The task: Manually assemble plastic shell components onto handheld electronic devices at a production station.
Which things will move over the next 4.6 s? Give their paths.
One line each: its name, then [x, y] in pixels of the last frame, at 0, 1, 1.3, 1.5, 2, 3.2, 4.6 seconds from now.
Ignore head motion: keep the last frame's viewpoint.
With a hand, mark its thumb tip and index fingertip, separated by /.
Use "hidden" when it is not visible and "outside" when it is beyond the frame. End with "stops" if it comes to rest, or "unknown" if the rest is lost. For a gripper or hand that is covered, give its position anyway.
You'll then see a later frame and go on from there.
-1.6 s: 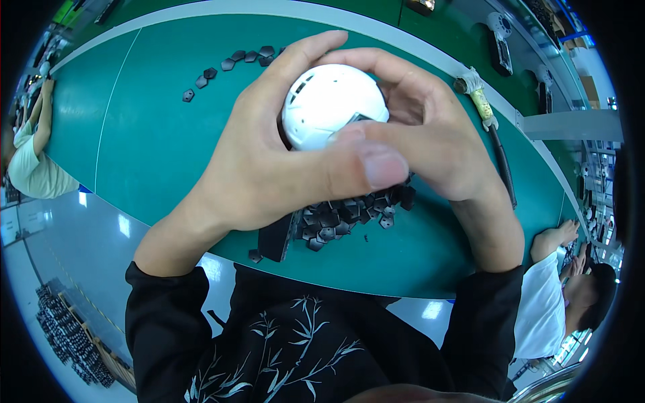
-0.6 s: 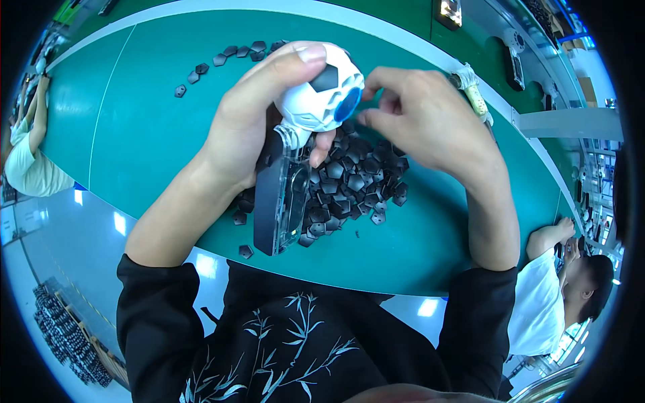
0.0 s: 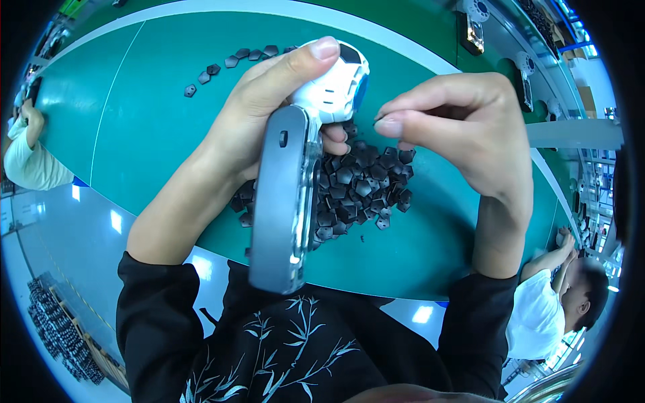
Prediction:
soccer-ball handheld fan: [300, 146] [277, 166] [277, 153] [289, 139] [296, 138] [478, 27] [453, 16]
soccer-ball handheld fan: hidden hidden hidden hidden hidden outside [274, 52]
black pentagon shell piece: [380, 119] [321, 114] [315, 120] hidden hidden hidden hidden
left hand: [329, 45]/[346, 78] [311, 60]/[335, 103] [326, 68]/[346, 90] [331, 82]/[350, 95] [349, 118]/[351, 96] [285, 58]/[327, 69] [229, 20]/[291, 38]
right hand: [397, 128]/[386, 115] [319, 133]/[318, 83] [316, 146]/[305, 86] [333, 138]/[312, 78] [338, 150]/[318, 74] [436, 35]/[449, 19] [349, 103]/[342, 91]

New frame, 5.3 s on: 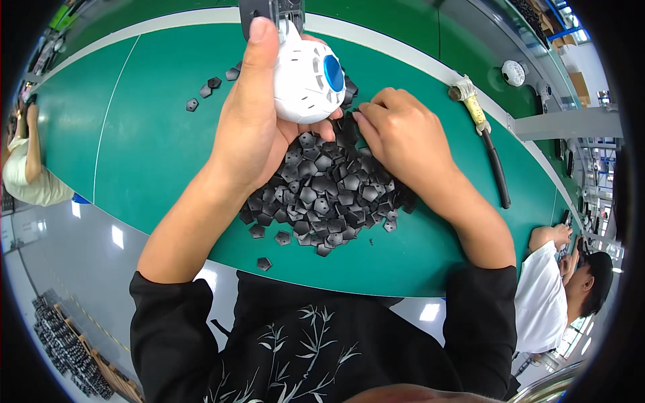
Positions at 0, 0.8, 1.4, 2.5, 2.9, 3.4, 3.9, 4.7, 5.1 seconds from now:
soccer-ball handheld fan: [300, 62] [327, 77] [329, 79] [328, 100] [335, 116] [261, 67] [269, 73] [319, 104] [324, 114]
black pentagon shell piece: [354, 113] [353, 111] [341, 122] [327, 152] [294, 115] [242, 63] [257, 64] hidden hidden
black pentagon shell piece: hidden hidden hidden hidden hidden hidden hidden [336, 136] [336, 157]
left hand: [282, 29]/[328, 53] [328, 83]/[347, 72] [334, 118]/[328, 75] [319, 165]/[342, 91] [351, 174]/[364, 110] [199, 35]/[289, 44] [234, 37]/[296, 54] [326, 90]/[333, 98] [340, 92]/[347, 114]
right hand: [370, 118]/[371, 109] [361, 121]/[363, 120] [337, 139]/[352, 128] [305, 178]/[294, 140] [312, 187]/[298, 139] [367, 123]/[366, 110] [348, 138]/[339, 125] [340, 156]/[339, 133] [347, 168]/[344, 135]

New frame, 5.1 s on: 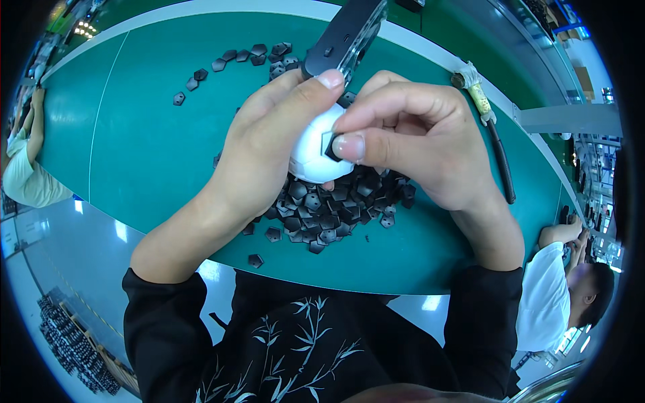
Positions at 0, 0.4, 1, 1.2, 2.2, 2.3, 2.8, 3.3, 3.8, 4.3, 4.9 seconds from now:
soccer-ball handheld fan: [324, 106] [317, 101] [263, 78] [272, 84] [317, 109] [316, 109] [315, 113] [311, 100] [317, 98] [302, 131] [259, 70]
black pentagon shell piece: hidden hidden [268, 60] [277, 67] hidden hidden hidden [323, 93] [329, 96] [325, 153] [267, 52]
black pentagon shell piece: hidden hidden hidden [330, 157] [325, 124] [324, 126] [327, 151] [317, 137] [328, 144] [335, 210] [250, 109]
left hand: [335, 76]/[345, 102] [316, 66]/[340, 92] [245, 41]/[286, 46] [254, 43]/[295, 52] [308, 87]/[330, 91] [309, 85]/[332, 86] [298, 78]/[327, 77] [296, 77]/[320, 63] [300, 81]/[311, 32] [336, 187]/[316, 15] [231, 47]/outside
right hand: [346, 159]/[342, 123] [341, 121]/[336, 95] [348, 146]/[344, 137] [343, 160]/[338, 148] [331, 161]/[328, 121] [329, 160]/[327, 123] [331, 146]/[338, 122] [326, 152]/[325, 104] [324, 177]/[301, 99] [314, 228]/[293, 99] [365, 110]/[360, 96]

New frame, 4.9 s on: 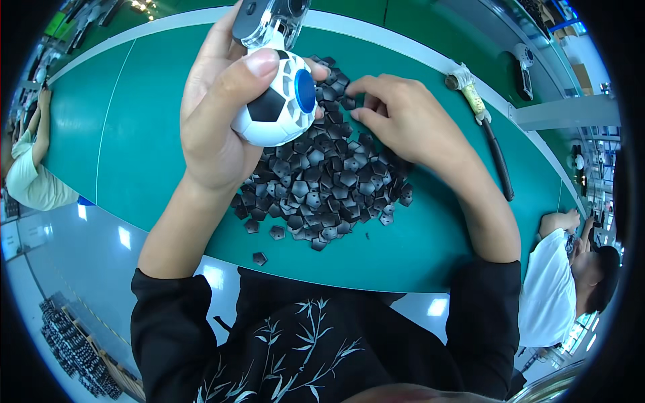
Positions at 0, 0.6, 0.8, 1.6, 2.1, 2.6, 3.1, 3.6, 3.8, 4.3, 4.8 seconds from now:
soccer-ball handheld fan: [274, 71] [281, 77] [277, 71] [143, 136] [173, 113] [357, 209] [366, 205] [353, 198] [355, 189] [277, 118] [213, 97]
black pentagon shell piece: [266, 105] [268, 91] [264, 81] hidden hidden hidden hidden hidden hidden hidden hidden
black pentagon shell piece: hidden hidden hidden [334, 78] [352, 64] [408, 179] [381, 184] [367, 177] hidden hidden hidden
left hand: [255, 49]/[278, 4] [255, 52]/[289, 25] [252, 56]/[289, 26] [120, 126]/[132, 89] [139, 98]/[172, 49] [281, 277]/[379, 83] [329, 299]/[381, 105] [272, 244]/[378, 94] [266, 243]/[367, 85] [103, 108]/[284, 27] [61, 90]/outside
right hand: [367, 110]/[361, 98] [357, 101]/[351, 89] [352, 104]/[348, 94] [343, 85]/[349, 83] [348, 82]/[354, 91] [406, 207]/[424, 198] [378, 212]/[409, 203] [378, 209]/[396, 180] [375, 189]/[370, 150] [378, 119]/[375, 106] [366, 145]/[359, 136]

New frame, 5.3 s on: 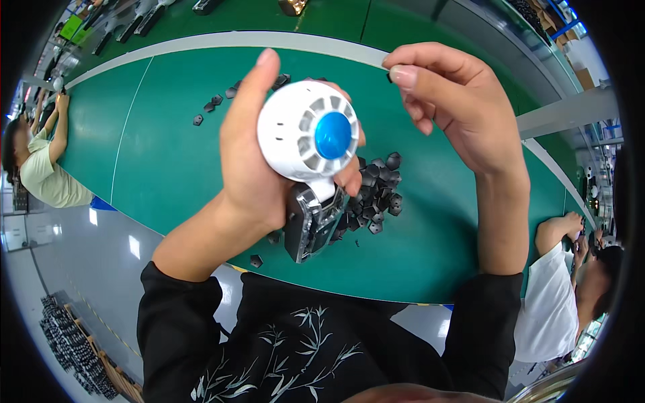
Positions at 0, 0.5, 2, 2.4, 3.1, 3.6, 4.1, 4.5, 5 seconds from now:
soccer-ball handheld fan: [312, 159] [328, 172] [324, 182] [324, 171] [328, 199] [282, 108] [299, 134] [313, 150] [322, 157]
black pentagon shell piece: [390, 77] [409, 110] [344, 188] [348, 169] [362, 207] hidden hidden hidden hidden
black pentagon shell piece: hidden hidden hidden hidden hidden hidden [343, 121] [361, 93] [342, 116]
left hand: [263, 60]/[352, 90] [276, 70]/[369, 120] [253, 204]/[316, 43] [260, 161]/[320, 40] [353, 307]/[378, 93] [214, 18]/[315, 25] [278, 38]/[341, 73] [302, 55]/[342, 95] [298, 60]/[338, 82]
right hand: [391, 98]/[372, 80] [412, 127]/[387, 106] [355, 192]/[317, 131] [354, 181]/[315, 128] [348, 232]/[307, 147] [359, 138]/[353, 126] [348, 133]/[342, 123] [366, 98]/[361, 89] [347, 125]/[337, 90]

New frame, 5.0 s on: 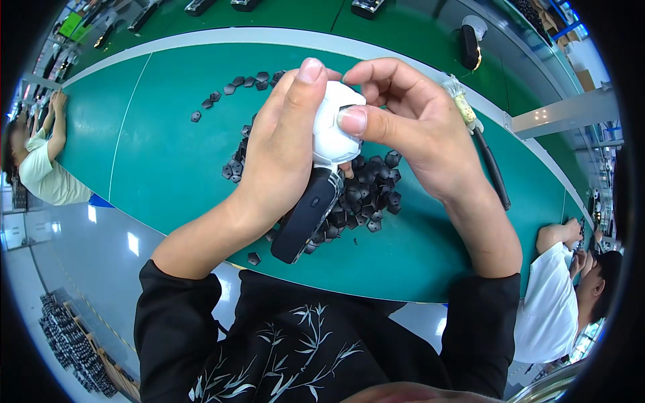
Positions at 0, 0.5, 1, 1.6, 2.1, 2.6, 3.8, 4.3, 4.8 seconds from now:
soccer-ball handheld fan: [324, 156] [341, 143] [338, 155] [255, 114] [263, 127] [285, 158] [306, 175] [322, 162] [345, 139]
black pentagon shell piece: [346, 114] [357, 150] [359, 107] [304, 46] [309, 59] [313, 67] [357, 95] [360, 93] [352, 102]
black pentagon shell piece: hidden hidden hidden [340, 162] [343, 119] [351, 126] [343, 127] hidden hidden
left hand: [301, 56]/[342, 78] [387, 162]/[357, 66] [387, 137]/[370, 73] [258, 35]/[342, 63] [280, 41]/[337, 78] [292, 59]/[321, 74] [334, 87]/[350, 84] [343, 78]/[370, 69] [319, 70]/[357, 81]
right hand: [351, 124]/[341, 87] [359, 158]/[334, 104] [367, 121]/[341, 84] [356, 162]/[348, 151] [360, 136]/[355, 129] [363, 142]/[361, 128] [329, 151]/[322, 95] [340, 130]/[341, 68] [341, 131]/[345, 64]

